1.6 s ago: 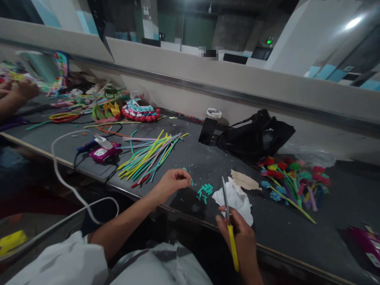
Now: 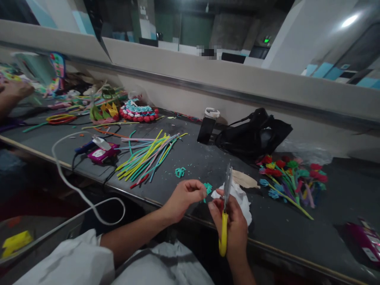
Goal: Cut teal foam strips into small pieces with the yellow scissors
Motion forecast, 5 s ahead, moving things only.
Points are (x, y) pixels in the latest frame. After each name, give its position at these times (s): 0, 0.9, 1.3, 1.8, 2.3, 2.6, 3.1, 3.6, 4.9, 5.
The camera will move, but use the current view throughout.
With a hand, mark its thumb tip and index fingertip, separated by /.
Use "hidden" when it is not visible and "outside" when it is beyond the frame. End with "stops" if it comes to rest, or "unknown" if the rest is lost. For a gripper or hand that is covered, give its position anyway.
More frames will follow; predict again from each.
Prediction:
yellow and red handled scissors: (225, 211) (214, 222) (212, 226) (212, 226) (214, 225) (224, 214) (221, 209) (225, 209) (213, 226) (213, 226)
small teal strip piece: (207, 193) (199, 184) (201, 187) (201, 188) (199, 189) (202, 196) (203, 202) (205, 201) (199, 187) (199, 187)
left hand: (208, 195)/(205, 196) (202, 191)/(200, 189) (203, 193)/(201, 192) (203, 194)/(201, 192) (202, 194)/(199, 192) (203, 198)/(200, 197) (203, 207)/(204, 207) (205, 206)/(207, 209) (201, 190)/(199, 190) (201, 190)/(198, 190)
right hand: (212, 204)/(217, 194) (206, 213)/(210, 203) (206, 220)/(210, 209) (207, 220)/(210, 209) (207, 219)/(208, 211) (208, 206)/(213, 195) (207, 202)/(211, 189) (209, 204)/(215, 194) (212, 221)/(212, 209) (212, 221)/(212, 209)

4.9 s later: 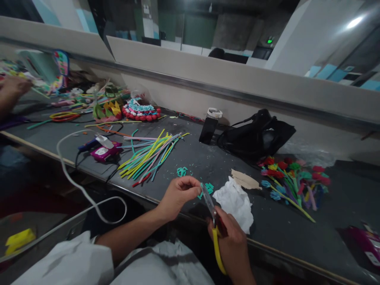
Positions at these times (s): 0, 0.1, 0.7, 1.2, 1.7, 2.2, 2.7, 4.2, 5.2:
yellow and red handled scissors: (214, 226) (214, 226) (215, 227) (214, 227) (224, 216) (225, 207) (219, 210) (219, 226) (229, 218)
small teal strip piece: (201, 187) (201, 187) (201, 187) (201, 187) (202, 193) (205, 199) (206, 198) (200, 191) (182, 171)
left hand: (203, 189)/(201, 190) (203, 190)/(200, 190) (204, 190)/(200, 190) (203, 190)/(200, 190) (203, 194)/(200, 194) (206, 201)/(204, 202) (208, 198)/(204, 198) (200, 193)/(197, 192) (184, 176)/(186, 175)
right hand: (213, 221)/(213, 208) (213, 221)/(213, 209) (213, 221)/(213, 210) (214, 222)/(213, 210) (211, 210)/(211, 201) (209, 200)/(215, 187) (213, 201)/(216, 192) (213, 221)/(213, 214) (217, 212)/(217, 208)

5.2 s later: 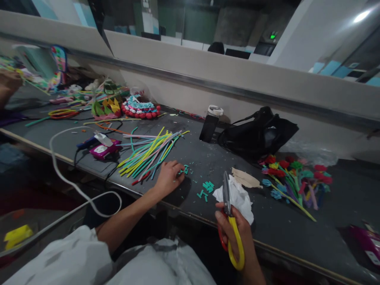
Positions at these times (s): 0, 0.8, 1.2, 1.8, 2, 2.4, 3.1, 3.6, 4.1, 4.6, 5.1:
yellow and red handled scissors: (229, 217) (229, 217) (230, 204) (223, 191) (228, 194) (231, 197) (234, 200) (220, 220) (220, 219) (219, 220) (226, 207)
small teal strip piece: hidden (205, 186) (208, 181) (209, 182) (211, 184) (214, 194) (216, 195) (208, 181) (207, 181) (205, 182) (209, 197)
left hand: (184, 174)/(186, 173) (203, 186)/(204, 186) (204, 184)/(205, 185) (207, 185)/(207, 186) (210, 187)/(208, 188) (212, 195)/(213, 198) (217, 197)/(216, 195) (209, 184)/(207, 184) (209, 184)/(206, 185) (206, 185)/(204, 185) (210, 200)/(209, 200)
right hand: (217, 211)/(217, 207) (217, 210)/(217, 206) (218, 197)/(220, 190) (215, 189)/(220, 181) (216, 189)/(222, 180) (217, 193)/(223, 184) (217, 196)/(223, 185) (217, 216)/(220, 204) (220, 216)/(220, 205) (215, 215)/(216, 206) (212, 201)/(217, 188)

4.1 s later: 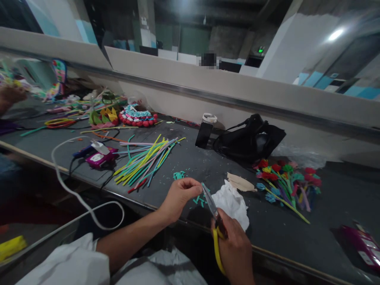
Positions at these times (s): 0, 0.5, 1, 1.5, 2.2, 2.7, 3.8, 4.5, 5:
yellow and red handled scissors: (216, 225) (216, 225) (221, 211) (221, 213) (220, 216) (215, 227) (221, 209) (219, 212) (221, 214)
small teal strip piece: (202, 186) (200, 187) (204, 202) (209, 202) (205, 195) (200, 189) (204, 200) (206, 201) (204, 198)
left hand: (204, 189)/(201, 190) (201, 190)/(200, 190) (205, 205)/(205, 205) (209, 202)/(208, 203) (206, 196)/(204, 196) (202, 192)/(199, 192) (203, 201)/(202, 201) stops
right hand: (216, 222)/(216, 210) (211, 220)/(212, 211) (207, 206)/(212, 193) unknown

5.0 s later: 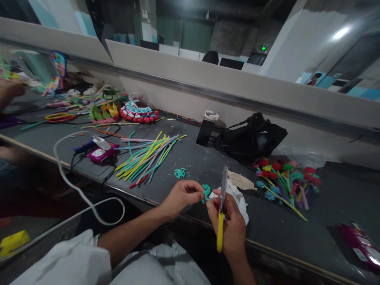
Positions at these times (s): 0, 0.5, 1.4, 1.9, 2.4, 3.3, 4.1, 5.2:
yellow and red handled scissors: (221, 211) (214, 225) (213, 227) (212, 227) (225, 226) (225, 224) (222, 202) (212, 223)
small teal strip piece: (205, 195) (199, 189) (198, 190) (197, 190) (185, 174) hidden hidden hidden
small teal strip piece: hidden hidden hidden hidden hidden (200, 193) (206, 200) (200, 185)
left hand: (206, 197)/(203, 196) (201, 192)/(198, 192) (200, 193)/(196, 193) (198, 193)/(195, 192) (185, 176)/(185, 178) (198, 197)/(198, 198) (206, 203)/(206, 204) (202, 189)/(199, 189)
right hand: (211, 204)/(215, 194) (210, 220)/(211, 209) (210, 222)/(209, 212) (208, 223)/(207, 213) (214, 219)/(215, 216) (214, 219)/(215, 214) (211, 197)/(216, 188) (210, 219)/(212, 207)

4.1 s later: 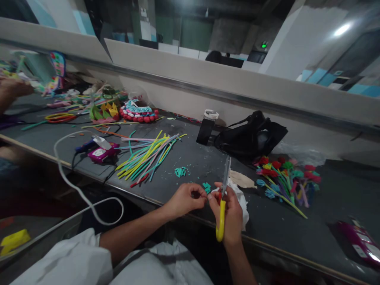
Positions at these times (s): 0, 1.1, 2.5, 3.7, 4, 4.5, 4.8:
yellow and red handled scissors: (223, 199) (212, 221) (225, 205) (216, 223) (215, 223) (220, 207) (223, 204)
small teal strip piece: (207, 198) (200, 183) (207, 198) (199, 189) (199, 188) (203, 198) (204, 198)
left hand: (206, 200)/(206, 202) (203, 187)/(199, 187) (207, 199)/(206, 198) (202, 192)/(198, 191) (202, 193)/(198, 191) (205, 202)/(202, 202) (205, 200)/(203, 200)
right hand: (211, 195)/(216, 186) (211, 217)/(212, 205) (211, 198)/(217, 189) (214, 220)/(214, 210) (215, 221)/(214, 210) (209, 202)/(210, 192) (208, 199)/(214, 190)

